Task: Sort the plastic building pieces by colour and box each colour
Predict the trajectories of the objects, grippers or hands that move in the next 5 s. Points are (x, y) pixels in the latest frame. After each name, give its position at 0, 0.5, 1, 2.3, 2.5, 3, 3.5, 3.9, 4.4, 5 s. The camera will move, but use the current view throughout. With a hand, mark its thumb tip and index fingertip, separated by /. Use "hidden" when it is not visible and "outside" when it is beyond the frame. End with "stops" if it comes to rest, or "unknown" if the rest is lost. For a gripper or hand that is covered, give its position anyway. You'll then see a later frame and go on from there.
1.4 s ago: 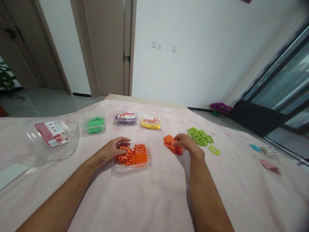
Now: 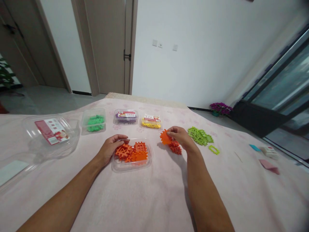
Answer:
solid orange building pieces: (166, 137) (130, 146) (126, 153) (139, 150) (138, 150) (138, 149) (138, 148) (138, 146) stops
right hand: (167, 133)/(168, 133) (133, 141)/(136, 140) (130, 149)/(130, 148) (144, 144)/(139, 144) (139, 150)/(137, 143) (138, 151)/(136, 144) (143, 154)/(140, 153) (142, 151)/(139, 153) (173, 136)/(171, 134) (170, 136)/(171, 129)

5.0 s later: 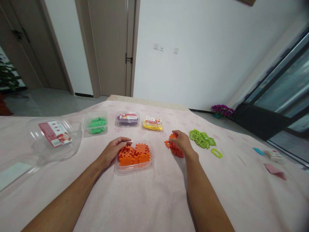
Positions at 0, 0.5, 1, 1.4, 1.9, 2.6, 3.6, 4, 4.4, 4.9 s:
solid orange square piece: (173, 139) (131, 149) (132, 150) (140, 148) (143, 149) (143, 148) hidden hidden hidden hidden
orange lattice building pieces: hidden (173, 147) (173, 147) (173, 147) (173, 147) (171, 144) (131, 154) (129, 156) (130, 156) hidden
left hand: (128, 143)/(130, 141) (124, 138)/(130, 141) (130, 144)/(130, 141) (130, 146)/(130, 142) (130, 146)/(130, 142) (130, 146)/(130, 141) (128, 141)/(131, 141) (130, 147)/(131, 141) (131, 147)/(131, 142) (145, 160)/(149, 148)
right hand: (171, 139)/(172, 132) (137, 146)/(136, 136) (130, 154)/(132, 142) (144, 142)/(143, 137) (140, 153)/(140, 148) (170, 144)/(175, 139) (140, 146)/(139, 139) (138, 157)/(131, 151) (136, 154)/(132, 149) (169, 140)/(167, 135)

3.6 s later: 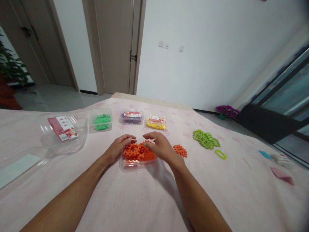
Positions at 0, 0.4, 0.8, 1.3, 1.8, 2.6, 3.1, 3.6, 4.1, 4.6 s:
orange toothed building piece: (180, 150) (180, 150) (180, 150) (180, 150) (179, 151) (147, 146) hidden hidden hidden hidden
orange lattice square piece: hidden hidden hidden hidden hidden (177, 148) (138, 138) (138, 150) (145, 148) (146, 147)
left hand: (133, 138)/(135, 138) (135, 144)/(136, 139) (135, 145)/(136, 139) (149, 157)/(153, 146) (150, 166)/(155, 148) (135, 140)/(137, 132) (128, 137)/(132, 134) (135, 145)/(137, 139) (133, 145)/(139, 142) (135, 147)/(139, 144)
right hand: (145, 144)/(143, 137) (142, 154)/(135, 148) (141, 151)/(137, 146) (173, 139)/(171, 134) (181, 152)/(180, 148) (178, 147)/(178, 145) (146, 135)/(147, 132) (144, 157)/(143, 147) (151, 145)/(149, 145) (152, 144)/(150, 145)

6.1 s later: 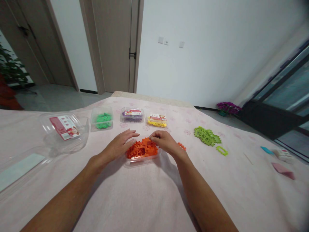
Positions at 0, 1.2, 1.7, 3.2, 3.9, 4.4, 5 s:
orange lattice square piece: (146, 144) (140, 149) (140, 141) (150, 147) hidden hidden hidden
orange open frame piece: (182, 146) (182, 146) (182, 146) (178, 148) (151, 137) (136, 147) hidden
left hand: (136, 140)/(139, 136) (138, 145)/(141, 139) (132, 146)/(138, 133) (151, 154)/(151, 140) (134, 147)/(137, 135) (131, 146)/(134, 134) (155, 153)/(151, 136)
right hand: (151, 139)/(149, 141) (145, 145)/(142, 144) (146, 138)/(144, 136) (178, 154)/(179, 146) (150, 137)/(149, 136) (141, 147)/(139, 143) (152, 131)/(150, 127)

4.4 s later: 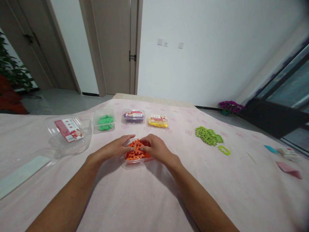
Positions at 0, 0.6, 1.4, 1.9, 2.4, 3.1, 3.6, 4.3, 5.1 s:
clear plastic lid with label: (23, 175) (23, 175) (23, 175) (29, 172) (41, 206) (142, 149) stops
left hand: (133, 147)/(136, 136) (157, 153)/(152, 137) (90, 139)/(93, 124) (34, 163)/(17, 163) (43, 177)/(44, 179) (154, 160)/(156, 154) (127, 141)/(128, 138) (130, 143)/(130, 140) (131, 140)/(130, 142)
right hand: (143, 148)/(141, 144) (153, 132)/(151, 127) (168, 133)/(160, 133) (167, 134)/(161, 133) (165, 134)/(161, 133) (158, 139)/(154, 134) (154, 141)/(153, 134) stops

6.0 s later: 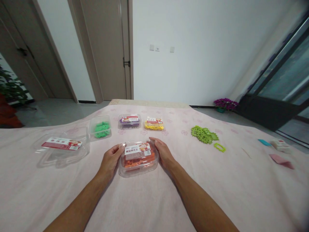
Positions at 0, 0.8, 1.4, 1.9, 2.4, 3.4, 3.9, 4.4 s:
clear plastic lid with label: (138, 155) (118, 140) (131, 149) (135, 149) (138, 152) stops
left hand: (126, 146)/(127, 144) (109, 146)/(111, 141) (117, 142)/(116, 146) (118, 142)/(121, 144) unknown
right hand: (154, 141)/(150, 138) (152, 145)/(149, 139) (155, 140)/(150, 142) (153, 142)/(155, 146) (157, 145)/(159, 151) (152, 138)/(153, 144) stops

